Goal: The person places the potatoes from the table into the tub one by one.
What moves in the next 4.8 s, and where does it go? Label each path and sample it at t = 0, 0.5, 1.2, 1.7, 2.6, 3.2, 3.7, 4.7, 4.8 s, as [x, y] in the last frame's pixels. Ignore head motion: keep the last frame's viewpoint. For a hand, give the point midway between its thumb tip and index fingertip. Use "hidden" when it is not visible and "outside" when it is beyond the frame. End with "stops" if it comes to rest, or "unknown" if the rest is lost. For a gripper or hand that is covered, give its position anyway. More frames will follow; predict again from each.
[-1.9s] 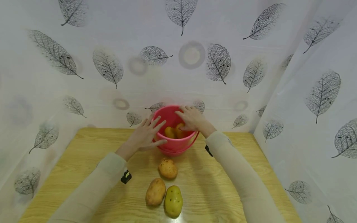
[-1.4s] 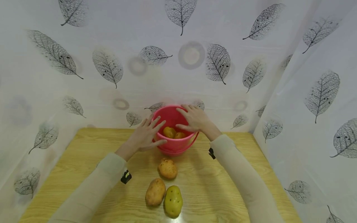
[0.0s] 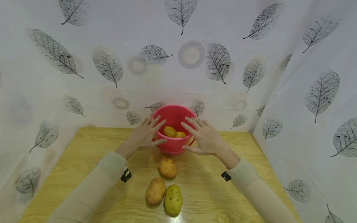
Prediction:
yellow-green potato: [173, 200] [173, 200] [173, 200] [173, 200] [173, 200] [173, 200] [175, 201] [179, 196] [180, 195]
right hand: [181, 135] [179, 152] [175, 180] [172, 197] [168, 207] [168, 207] [170, 208] [176, 204] [178, 201]

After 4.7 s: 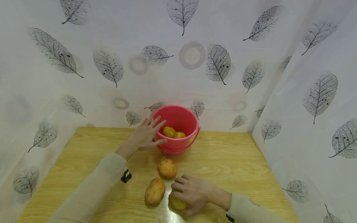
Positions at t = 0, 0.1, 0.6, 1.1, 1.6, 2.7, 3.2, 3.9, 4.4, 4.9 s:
yellow-green potato: [179, 198] [180, 196] [183, 185] [185, 171] [186, 155] [182, 131] [179, 123] stops
right hand: [176, 205] [177, 202] [181, 192] [181, 175] [182, 158] [177, 134] [176, 124] stops

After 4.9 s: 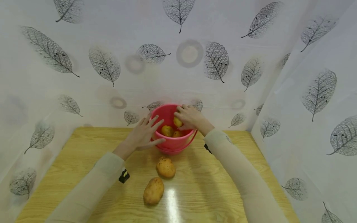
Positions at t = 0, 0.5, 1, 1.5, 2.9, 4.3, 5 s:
right hand: [176, 122] [177, 121] [175, 119] [176, 119] [178, 138] [168, 177] [158, 194]

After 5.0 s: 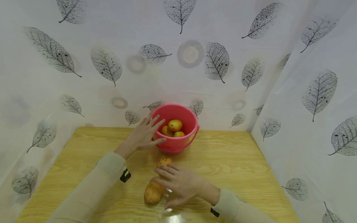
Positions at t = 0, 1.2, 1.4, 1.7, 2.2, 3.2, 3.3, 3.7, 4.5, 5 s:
oblong tan potato: [154, 191] [153, 192] [153, 192] [153, 192] [155, 194] [168, 194] [170, 193] [175, 188] [181, 168] [185, 152]
right hand: [158, 194] [148, 198] [148, 198] [147, 198] [149, 201] [165, 200] [166, 199] [171, 195] [177, 171] [180, 155]

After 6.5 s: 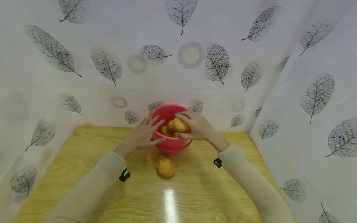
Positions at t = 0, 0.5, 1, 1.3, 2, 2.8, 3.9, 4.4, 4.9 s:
oblong tan potato: [180, 125] [179, 123] [178, 123] [177, 124] [171, 134] stops
right hand: [176, 125] [176, 123] [174, 123] [174, 125] [174, 122] [176, 130] [175, 151] [172, 163] [168, 176]

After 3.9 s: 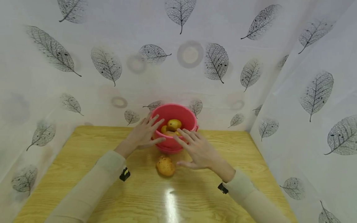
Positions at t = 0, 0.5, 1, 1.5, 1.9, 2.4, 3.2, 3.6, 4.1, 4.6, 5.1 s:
round orange-brown potato: [166, 166] [166, 166] [166, 166] [166, 166] [166, 166] [165, 167] [168, 172] [170, 173] [174, 172] [178, 167] [183, 158]
right hand: [174, 150] [172, 162] [168, 175] [163, 178] [160, 175] [159, 171] [163, 178] [165, 178] [169, 177] [173, 172] [177, 163]

